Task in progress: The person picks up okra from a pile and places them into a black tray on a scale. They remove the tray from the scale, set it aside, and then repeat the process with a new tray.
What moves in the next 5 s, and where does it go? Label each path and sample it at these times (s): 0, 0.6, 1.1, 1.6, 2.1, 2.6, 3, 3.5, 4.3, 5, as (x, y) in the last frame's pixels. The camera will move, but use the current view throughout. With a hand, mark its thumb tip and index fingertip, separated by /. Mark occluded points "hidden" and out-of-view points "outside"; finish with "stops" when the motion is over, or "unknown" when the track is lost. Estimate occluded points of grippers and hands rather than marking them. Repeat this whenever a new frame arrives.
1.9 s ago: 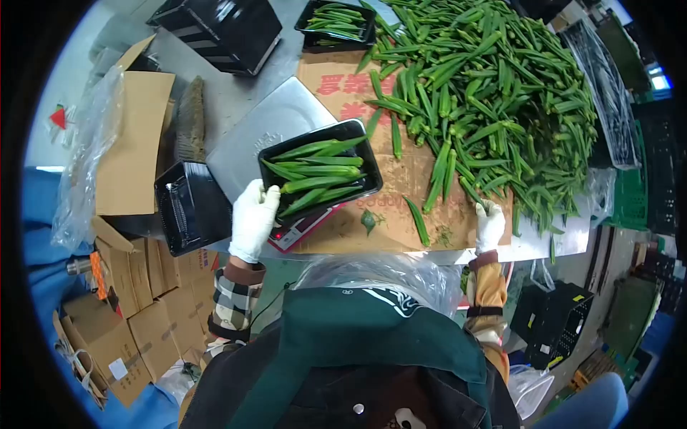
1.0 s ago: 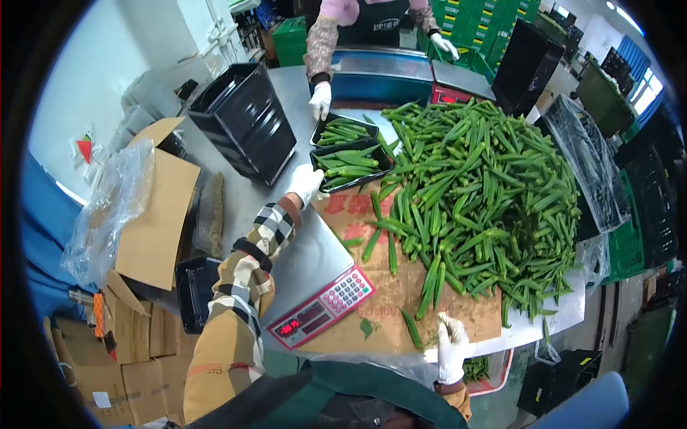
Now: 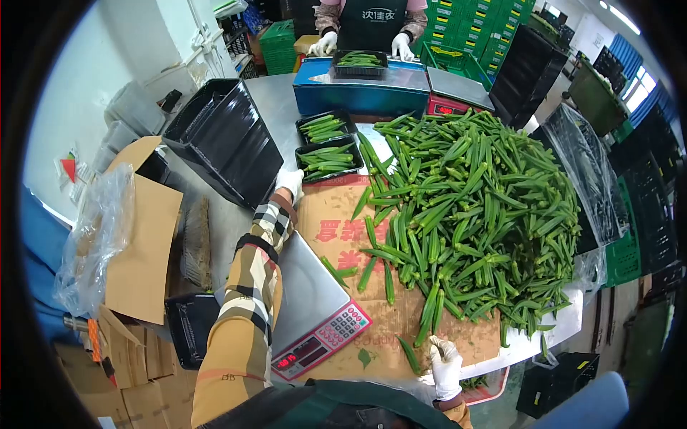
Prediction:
black plastic tray: (192, 328) (209, 328) (165, 308) (273, 292) (271, 298) stops
bunch of okra: hidden hidden (406, 350) (426, 324) (469, 311) (472, 291) (463, 333) (463, 342) (471, 319) (468, 287)
left hand: (302, 171)/(298, 172) (195, 310)/(183, 302) (179, 332)/(174, 324) (337, 324)/(341, 304) (478, 272)/(475, 255) (440, 278)/(450, 269) (417, 309)/(422, 299) (451, 295)/(451, 295) (453, 315)/(444, 308) (460, 327)/(444, 311)
right hand: (432, 349)/(433, 341) (417, 367)/(420, 359) (406, 363)/(414, 352) (425, 318)/(450, 306) (464, 322)/(473, 314) (472, 301)/(482, 289) (465, 329)/(467, 319) (477, 332)/(469, 323) (463, 327)/(469, 326) (466, 292)/(482, 288)

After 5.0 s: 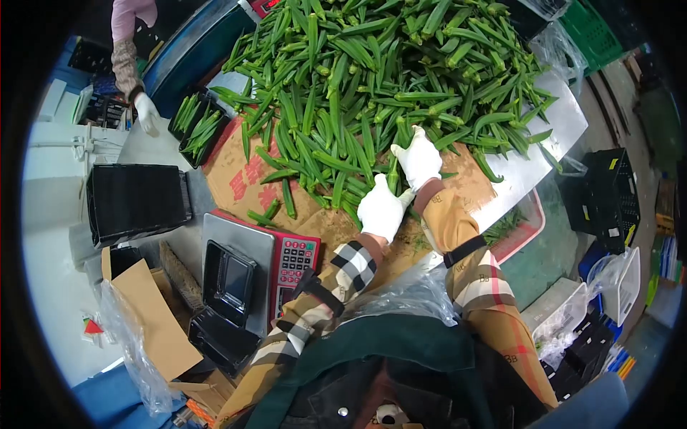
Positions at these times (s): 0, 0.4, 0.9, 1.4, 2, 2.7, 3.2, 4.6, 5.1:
black plastic tray: (230, 280) (230, 280) (230, 280) (230, 280) (230, 280) (230, 280) (228, 278) (196, 132) (196, 132)
black plastic tray: (222, 340) (222, 340) (222, 340) (222, 340) (222, 340) (222, 340) (222, 340) (219, 339) (221, 289)
bunch of okra: (403, 139) (417, 134) (401, 135) (381, 211) (255, 250) (195, 131) stops
left hand: (411, 192)/(383, 184) (405, 207)/(384, 185) (341, 173)/(341, 164) (357, 222)/(372, 208) (203, 303)/(205, 274) (185, 330)/(187, 319) (227, 315)/(228, 313) (210, 335)/(215, 330) (241, 302)/(237, 298)
right hand: (396, 148)/(417, 131) (407, 149)/(416, 137) (401, 154)/(412, 139) (389, 221)/(379, 211) (218, 269)/(207, 272) (388, 241)/(377, 241) (373, 246)/(363, 246) (387, 244)/(378, 242) (425, 226)/(423, 213)

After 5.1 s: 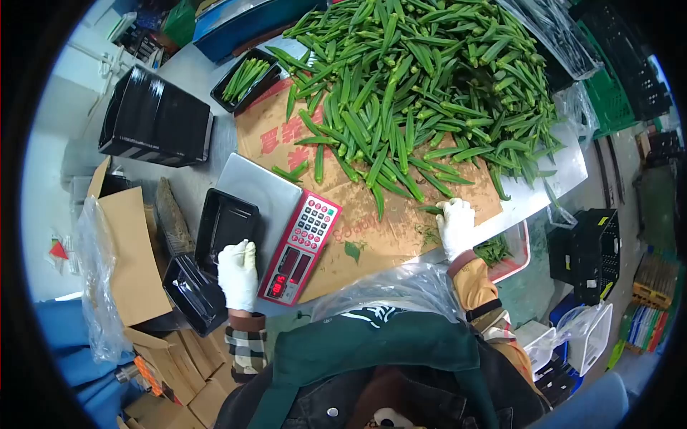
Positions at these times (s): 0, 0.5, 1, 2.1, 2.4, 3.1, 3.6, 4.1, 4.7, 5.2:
bunch of okra: hidden hidden (325, 133) (333, 138) (351, 146) (376, 149) (345, 170) (373, 175) (248, 218) (226, 232)
okra pod: hidden hidden hidden (399, 125) (507, 225) hidden hidden hidden hidden hidden
left hand: (248, 247)/(243, 243) (352, 132)/(339, 128) (344, 154)/(337, 143) (328, 149)/(326, 133) (342, 153)/(340, 138) (380, 165)/(367, 149) (364, 172)/(365, 161) (366, 172)/(370, 157) (209, 207)/(225, 190) (163, 259)/(172, 246)
right hand: (441, 219)/(442, 206) (404, 152)/(414, 137) (406, 163)/(421, 151) (410, 140)/(411, 144) (514, 236)/(514, 237) (420, 191)/(426, 176) (430, 163)/(438, 152) (391, 179)/(383, 169) (243, 216)/(236, 207) (360, 215)/(350, 217)

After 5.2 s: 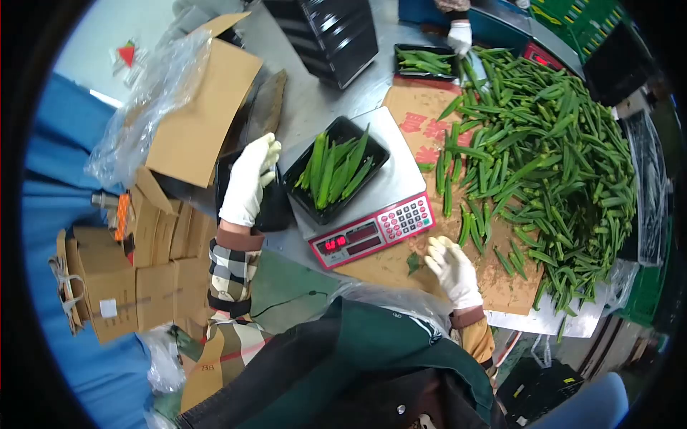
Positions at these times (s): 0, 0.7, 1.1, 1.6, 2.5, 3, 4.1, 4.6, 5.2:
black plastic tray: (336, 169) (335, 170) (370, 141) (425, 62) (425, 55) stops
black plastic tray: (261, 194) (261, 194) (261, 194) (261, 194) (262, 191) (238, 180) (452, 192) stops
bunch of okra: (335, 167) (335, 167) (366, 144) (425, 61) (418, 50) stops
bunch of okra: hidden hidden hidden hidden hidden (482, 228) (517, 261) (497, 258) (519, 247)
left hand: (260, 143)/(273, 137) (316, 200)/(307, 199) (341, 176)/(344, 167) (407, 68)/(408, 71) (251, 170)/(248, 168) (236, 178)/(233, 171) (501, 199)/(501, 187) (484, 220)/(497, 220) (471, 206)/(472, 190)
right hand: (453, 244)/(442, 239) (464, 264)/(454, 259) (466, 263)/(455, 257) (482, 272)/(474, 265) (464, 260)/(467, 254) (475, 244)/(483, 237) (518, 273)/(529, 264) (498, 271)/(511, 259) (516, 260)/(530, 252)

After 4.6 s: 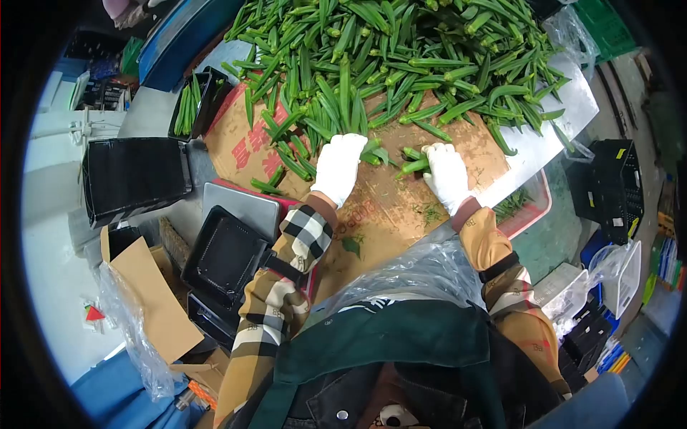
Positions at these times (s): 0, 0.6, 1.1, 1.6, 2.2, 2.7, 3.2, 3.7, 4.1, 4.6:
bunch of okra: (414, 162) (427, 128) (355, 95) (366, 107) (401, 126) (409, 147) (324, 190) (218, 245) (228, 245) (228, 245)
left hand: (356, 157)/(365, 145) (298, 191)/(289, 175) (279, 124)/(270, 114) (309, 123)/(323, 107) (331, 110)/(337, 107) (341, 119)/(341, 103) (308, 202)/(306, 173) (190, 251)/(192, 229) (171, 295)/(175, 279) (190, 288)/(188, 281)
right hand: (428, 172)/(425, 151) (434, 143)/(440, 121) (351, 111)/(364, 98) (355, 115)/(355, 110) (395, 127)/(386, 126) (406, 143)/(394, 136) (327, 210)/(325, 174) (226, 274)/(215, 246) (323, 186)/(325, 169) (333, 197)/(333, 190)

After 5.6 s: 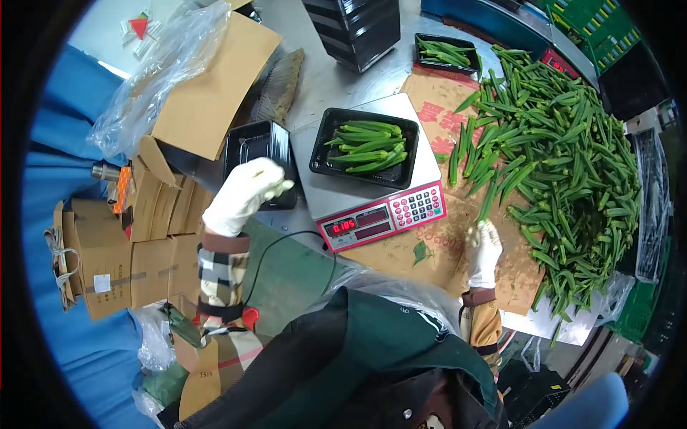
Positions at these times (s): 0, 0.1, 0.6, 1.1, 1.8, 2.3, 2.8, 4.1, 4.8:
black plastic tray: (364, 148) (364, 148) (365, 149) (442, 74) (449, 47) stops
black plastic tray: (258, 159) (258, 159) (258, 159) (258, 159) (258, 159) (268, 169) (281, 121) (348, 102) (348, 102)
bunch of okra: (367, 147) (367, 147) (368, 147) (439, 73) (449, 44) stops
left hand: (278, 171)/(279, 183) (265, 191)/(263, 205) (317, 144)/(311, 131) (403, 74)/(397, 78) (360, 50)/(353, 40) (268, 158)/(273, 163) (287, 145)/(283, 142) (433, 149)/(442, 144) (493, 144)/(486, 143)
right hand: (480, 224)/(481, 218) (485, 219)/(486, 214) (467, 243)/(463, 237) (481, 254)/(478, 249) (473, 250)/(470, 246) (456, 260)/(456, 255) (470, 257)/(468, 252) (451, 177)/(459, 175) (504, 346)/(510, 346)

